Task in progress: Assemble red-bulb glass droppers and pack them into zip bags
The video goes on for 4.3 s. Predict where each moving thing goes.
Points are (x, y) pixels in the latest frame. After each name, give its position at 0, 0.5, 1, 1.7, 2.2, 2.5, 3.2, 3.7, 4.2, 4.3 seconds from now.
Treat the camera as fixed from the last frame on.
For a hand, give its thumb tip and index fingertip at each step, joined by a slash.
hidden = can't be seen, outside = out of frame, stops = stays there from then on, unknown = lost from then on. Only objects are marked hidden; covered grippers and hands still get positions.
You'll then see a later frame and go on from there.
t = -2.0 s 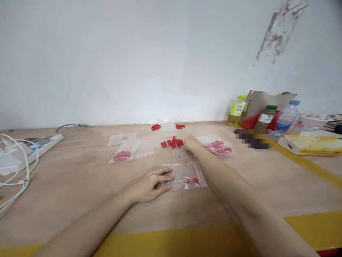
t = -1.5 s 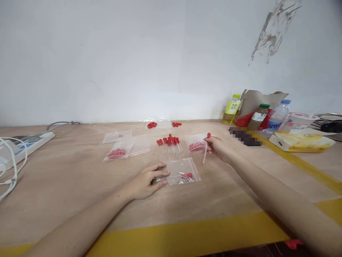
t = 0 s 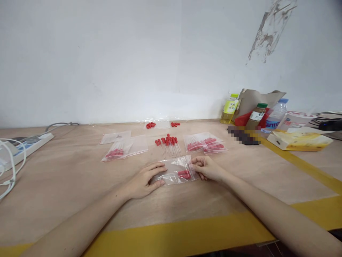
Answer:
red-bulb glass dropper: hidden (181, 145) (185, 149) (191, 157) (178, 167) (175, 169) hidden hidden hidden hidden
red-bulb glass dropper: hidden hidden hidden hidden hidden hidden (179, 144) (202, 148) (200, 151) (196, 153)
left hand: (163, 182)/(169, 169) (163, 183)/(170, 172) (162, 183)/(168, 173) (162, 180)/(167, 162) (163, 180)/(167, 162) (163, 181)/(168, 168) (162, 182)/(168, 169) (162, 182)/(168, 169) (162, 182)/(167, 165) (162, 182)/(167, 165)
right hand: (189, 167)/(191, 168) (181, 144)/(180, 141) unknown

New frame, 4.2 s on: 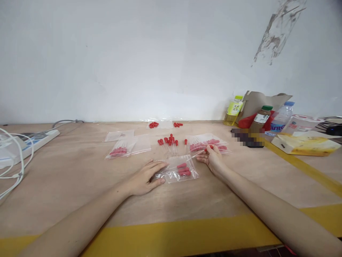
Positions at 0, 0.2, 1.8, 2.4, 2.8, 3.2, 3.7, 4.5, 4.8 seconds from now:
clear zip bag: (177, 168) (176, 169) (174, 167) (177, 167) (177, 167) (177, 168) (177, 168) (176, 163) (173, 162)
red-bulb glass dropper: (185, 146) (185, 146) hidden (204, 147) (190, 158) (177, 163) hidden hidden hidden
left hand: (164, 180)/(169, 164) (164, 181)/(169, 164) (164, 180)/(170, 168) (164, 179)/(171, 168) (164, 179)/(171, 167) (164, 179)/(170, 165) (163, 180)/(170, 166) (157, 158)/(149, 147) (162, 159)/(159, 150)
right hand: (204, 145)/(207, 147) (201, 147)/(204, 150) (180, 147)/(183, 139) (203, 145)/(209, 137) (195, 154)/(197, 152) (188, 161)/(189, 158) (190, 156)/(190, 158) (189, 155)/(193, 158) (184, 158)/(187, 161)

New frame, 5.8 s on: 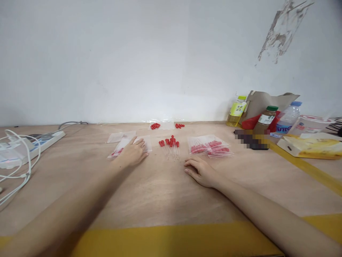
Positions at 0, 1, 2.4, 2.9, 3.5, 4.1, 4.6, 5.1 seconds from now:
clear zip bag: (143, 146) (164, 179) (164, 176) (165, 175) (169, 173) stops
red-bulb glass dropper: hidden hidden hidden hidden hidden (174, 140) (194, 138) (188, 158)
left hand: (147, 153)/(146, 153) (160, 188)/(171, 170) (164, 188)/(171, 168) (167, 186)/(168, 161) (161, 180)/(167, 167) (162, 181)/(168, 170) (162, 181)/(168, 169) (162, 180)/(169, 166)
right hand: (188, 170)/(184, 168) (186, 175)/(182, 172) (184, 182)/(178, 175) (183, 207)/(170, 185) (183, 170)/(185, 173) (171, 139)/(174, 138) (195, 130)/(198, 131) (195, 151)/(197, 152)

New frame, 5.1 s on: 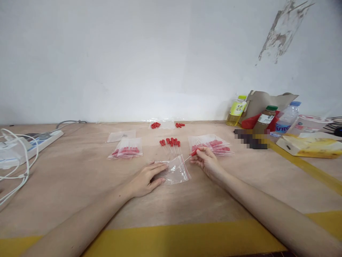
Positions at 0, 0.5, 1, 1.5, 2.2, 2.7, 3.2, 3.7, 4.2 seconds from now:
red-bulb glass dropper: (190, 157) (175, 172) stops
red-bulb glass dropper: hidden hidden hidden (178, 146) (204, 152) (200, 156) (180, 167) (176, 170) (176, 170)
right hand: (197, 150)/(198, 151) (184, 172)/(185, 169) (189, 158)/(187, 157) (175, 140)/(177, 143) (211, 143)/(214, 142) (206, 148)/(209, 148) (189, 166)/(188, 164) (189, 152)/(188, 151) unknown

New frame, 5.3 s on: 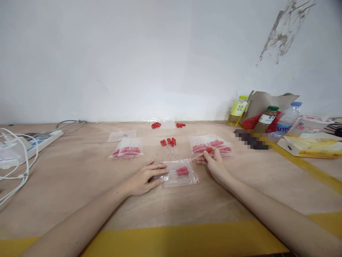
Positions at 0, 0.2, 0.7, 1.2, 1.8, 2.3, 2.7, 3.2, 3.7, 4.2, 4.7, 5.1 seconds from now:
red-bulb glass dropper: (201, 154) (199, 158) (184, 166) (176, 168) hidden hidden hidden hidden hidden hidden hidden hidden
red-bulb glass dropper: hidden hidden hidden hidden (174, 146) (190, 148) (208, 151) (202, 158) (197, 158) (184, 166) (176, 168) hidden
right hand: (203, 151)/(207, 148) (202, 152)/(204, 151) (192, 167)/(193, 162) (190, 162)/(186, 161) (173, 146)/(175, 145) unknown

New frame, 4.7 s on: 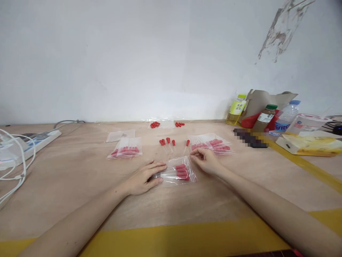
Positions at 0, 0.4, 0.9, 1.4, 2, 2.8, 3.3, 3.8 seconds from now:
clear zip bag: (175, 171) (176, 173) (175, 172) (175, 172) (175, 172) (179, 176) (179, 150) (179, 131)
red-bulb glass dropper: (186, 147) (185, 150) (201, 144) (197, 155) (177, 165) hidden hidden hidden
left hand: (162, 180)/(169, 167) (162, 180)/(169, 167) (162, 181)/(169, 168) (162, 180)/(169, 166) (163, 179)/(170, 163) (163, 180)/(172, 167) (159, 170)/(162, 156) (124, 136)/(121, 135)
right hand: (193, 157)/(190, 156) (183, 145)/(186, 142) (204, 134)/(206, 130) (200, 150)/(206, 148) (186, 163)/(185, 164) (187, 163)/(192, 165) unknown

